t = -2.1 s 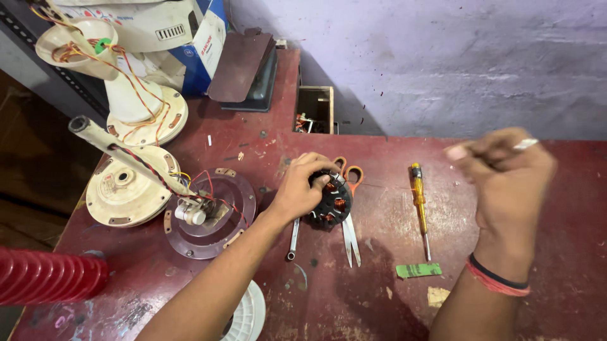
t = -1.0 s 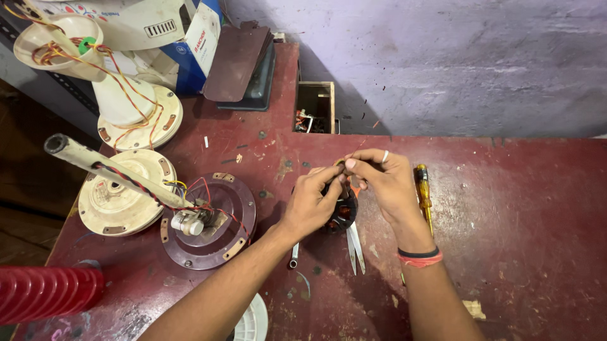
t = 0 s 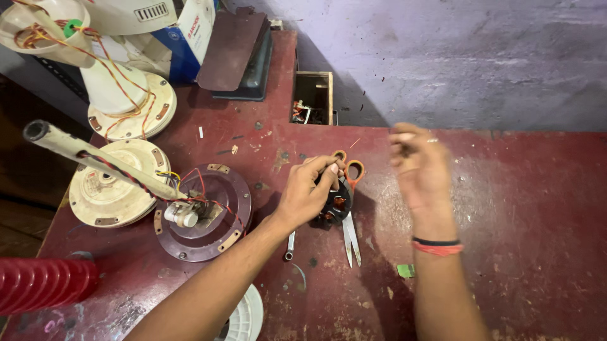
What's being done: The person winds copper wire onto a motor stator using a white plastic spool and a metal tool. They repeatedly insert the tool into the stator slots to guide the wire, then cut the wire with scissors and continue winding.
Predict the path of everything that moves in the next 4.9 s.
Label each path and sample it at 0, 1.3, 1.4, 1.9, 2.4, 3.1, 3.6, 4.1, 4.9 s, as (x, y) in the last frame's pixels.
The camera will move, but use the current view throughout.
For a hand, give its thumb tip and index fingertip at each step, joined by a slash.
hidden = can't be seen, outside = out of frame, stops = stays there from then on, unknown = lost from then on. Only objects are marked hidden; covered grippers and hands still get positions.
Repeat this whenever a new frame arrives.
thin copper stator lead wire: (351, 147) (358, 157) (359, 156) (361, 136) (353, 143) (358, 139) (359, 138) (365, 147) (323, 147)
length of thin copper wire: hidden hidden hidden hidden outside outside (416, 259) (399, 135) (318, 196)
right hand: (406, 138)/(402, 129) (390, 140)/(390, 140) (407, 136)/(406, 136) (394, 277)/(391, 268) outside outside (368, 266)/(347, 276) (368, 153)/(363, 151) (322, 202)/(331, 213)

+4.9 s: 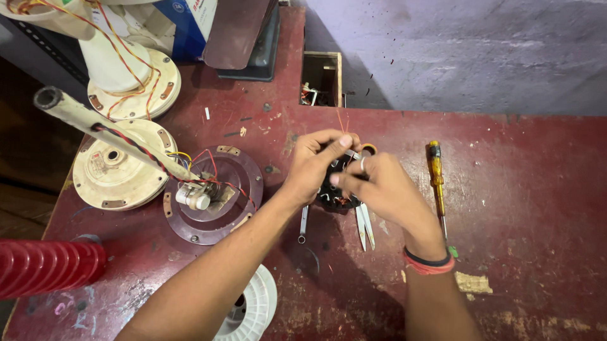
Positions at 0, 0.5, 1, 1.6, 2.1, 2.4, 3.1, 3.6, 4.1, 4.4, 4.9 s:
thin copper stator lead wire: (340, 125) (348, 133) (360, 149) (359, 148) (361, 146) (359, 150) (368, 163) (370, 166) (368, 169) stops
length of thin copper wire: (334, 175) (319, 203) (314, 215) (311, 213) (309, 214) (304, 215) (307, 229) (306, 238) (305, 241) (301, 252) (299, 258)
left hand: (346, 138)/(356, 143) (349, 142)/(356, 146) (354, 150)/(361, 153) (352, 153)/(359, 161) (355, 150)/(361, 161) (357, 150)/(360, 162) (359, 168)/(362, 165) (358, 169)/(364, 164) (358, 168)/(364, 165) (360, 173)/(363, 168) (357, 175)/(357, 176)
right hand: (339, 181)/(347, 193) (373, 149)/(373, 132) (369, 136)/(367, 119) (364, 142)/(368, 115) (364, 146)/(371, 118) (364, 154)/(380, 114) (376, 179)/(393, 130) (379, 187)/(401, 139) (368, 196)/(388, 158) (375, 180)/(375, 167) (371, 181)/(371, 171)

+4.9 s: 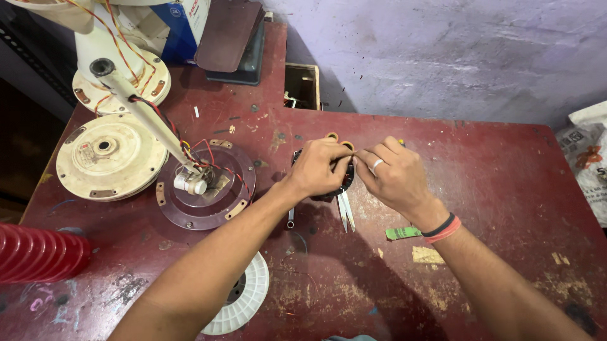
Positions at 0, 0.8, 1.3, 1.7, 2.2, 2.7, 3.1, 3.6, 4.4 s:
thin copper stator lead wire: (354, 154) (361, 162) (364, 165) (364, 164) (365, 165) (368, 165) (370, 162) (368, 165) (368, 167)
left hand: (346, 158)/(345, 159) (351, 169)/(356, 166) (349, 170)/(348, 172) (353, 171)/(358, 169) (359, 169)/(357, 166) (358, 173)/(356, 172) stops
right hand: (357, 161)/(358, 152) (369, 172)/(366, 163) (367, 165)/(368, 170) (372, 173)/(368, 165) (372, 173)/(370, 163) (376, 168)/(375, 169) (385, 167)/(381, 160) (374, 175)/(373, 168) (376, 177)/(373, 169)

